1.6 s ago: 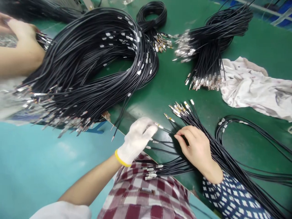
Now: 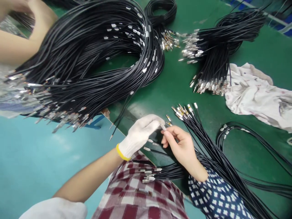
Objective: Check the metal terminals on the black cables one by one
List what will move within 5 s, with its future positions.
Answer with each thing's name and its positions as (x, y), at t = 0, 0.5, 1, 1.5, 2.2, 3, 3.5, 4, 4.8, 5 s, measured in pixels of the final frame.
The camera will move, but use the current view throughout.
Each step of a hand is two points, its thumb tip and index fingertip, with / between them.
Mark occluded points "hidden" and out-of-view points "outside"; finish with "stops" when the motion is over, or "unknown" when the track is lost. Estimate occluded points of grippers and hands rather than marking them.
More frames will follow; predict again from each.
black cable with metal terminal: (164, 128) (165, 127) (166, 128) (166, 128) (170, 128) (167, 135) (165, 126) hidden hidden hidden
black cable with metal terminal: (170, 124) (170, 124) (170, 124) (170, 124) (170, 124) (170, 124) (170, 124) (173, 133) (166, 136) (165, 135)
left hand: (158, 121)/(163, 126) (163, 122)/(164, 126) (164, 124)/(166, 128) (165, 125)/(168, 128) (169, 126)/(170, 128) (166, 132)/(167, 136) (160, 132)/(163, 117) (163, 134)/(161, 138) (165, 131)/(162, 139) (164, 131)/(160, 139)
right hand: (164, 131)/(164, 138) (165, 129)/(163, 136) (165, 130)/(164, 137) (167, 130)/(166, 137) (170, 133)/(168, 139) (165, 137)/(166, 148) (179, 131)/(180, 129) (183, 138)/(180, 134) (168, 136)/(168, 144) (167, 135)/(169, 145)

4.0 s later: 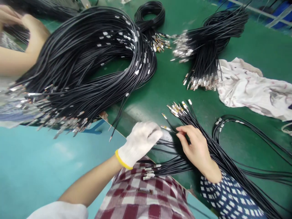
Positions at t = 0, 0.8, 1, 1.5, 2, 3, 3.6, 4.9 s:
black cable with metal terminal: (169, 130) (162, 133) (162, 133) (166, 129) (165, 131) (152, 136) (152, 136) hidden
black cable with metal terminal: (165, 117) (165, 117) (165, 117) (165, 117) (165, 117) (165, 117) (166, 124) (159, 126)
left hand: (159, 131)/(158, 135) (160, 128)/(158, 136) (160, 128)/(157, 136) (166, 121)/(172, 122) (168, 122)/(177, 129) (153, 117)/(158, 117) (153, 116)/(156, 121) (157, 121)/(154, 129)
right hand: (179, 133)/(176, 130) (164, 132)/(164, 140) (162, 131)/(165, 141) (165, 130)/(166, 138) (163, 130)/(165, 139) (164, 131)/(162, 129) (171, 129)/(172, 131) (161, 127)/(160, 135)

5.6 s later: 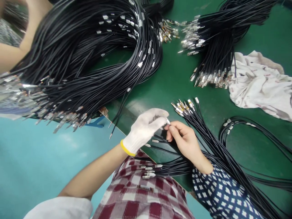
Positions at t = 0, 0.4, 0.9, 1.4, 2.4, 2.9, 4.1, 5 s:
left hand: (165, 117)/(167, 116) (168, 122)/(170, 127) (165, 116)/(170, 116) (168, 117)/(172, 121) (168, 118)/(173, 122) (170, 118)/(172, 120) (171, 122)/(170, 125) (170, 122)/(171, 126)
right hand: (169, 126)/(166, 133) (167, 127)/(167, 139) (169, 126)/(166, 134) (167, 125)/(167, 133) (167, 124)/(165, 133) (171, 125)/(167, 131) (169, 127)/(166, 138) (170, 127)/(171, 140)

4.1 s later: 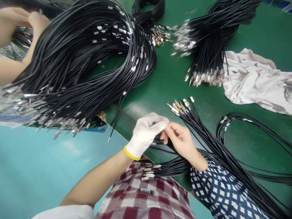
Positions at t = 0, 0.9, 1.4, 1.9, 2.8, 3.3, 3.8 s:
left hand: (166, 121)/(166, 125) (165, 122)/(167, 126) (167, 122)/(169, 124) (162, 117)/(166, 118) (164, 116)/(166, 119) (165, 119)/(164, 126) (166, 118)/(166, 124)
right hand: (164, 127)/(162, 138) (166, 127)/(167, 140) (165, 126)/(167, 140) (167, 125)/(163, 134) stops

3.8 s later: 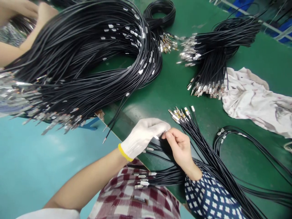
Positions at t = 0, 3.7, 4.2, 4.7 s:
black cable with metal terminal: (166, 131) (168, 126) (168, 125) (169, 130)
left hand: (168, 126)/(167, 132) (169, 124)/(167, 125) (167, 125)/(164, 127) (167, 124)/(165, 130)

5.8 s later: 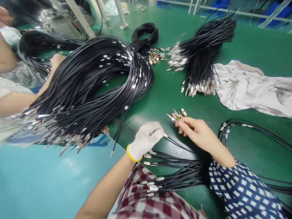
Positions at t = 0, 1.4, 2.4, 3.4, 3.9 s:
black cable with metal terminal: hidden hidden (177, 123) (174, 134) (170, 138)
left hand: (160, 130)/(161, 138) (175, 138)/(174, 135) (172, 126)/(171, 121) (168, 130)/(170, 135) (166, 132)/(165, 143)
right hand: (177, 124)/(176, 131) (193, 121)/(193, 121) (183, 127)/(179, 127) (176, 135)/(176, 142) (170, 140)/(172, 144)

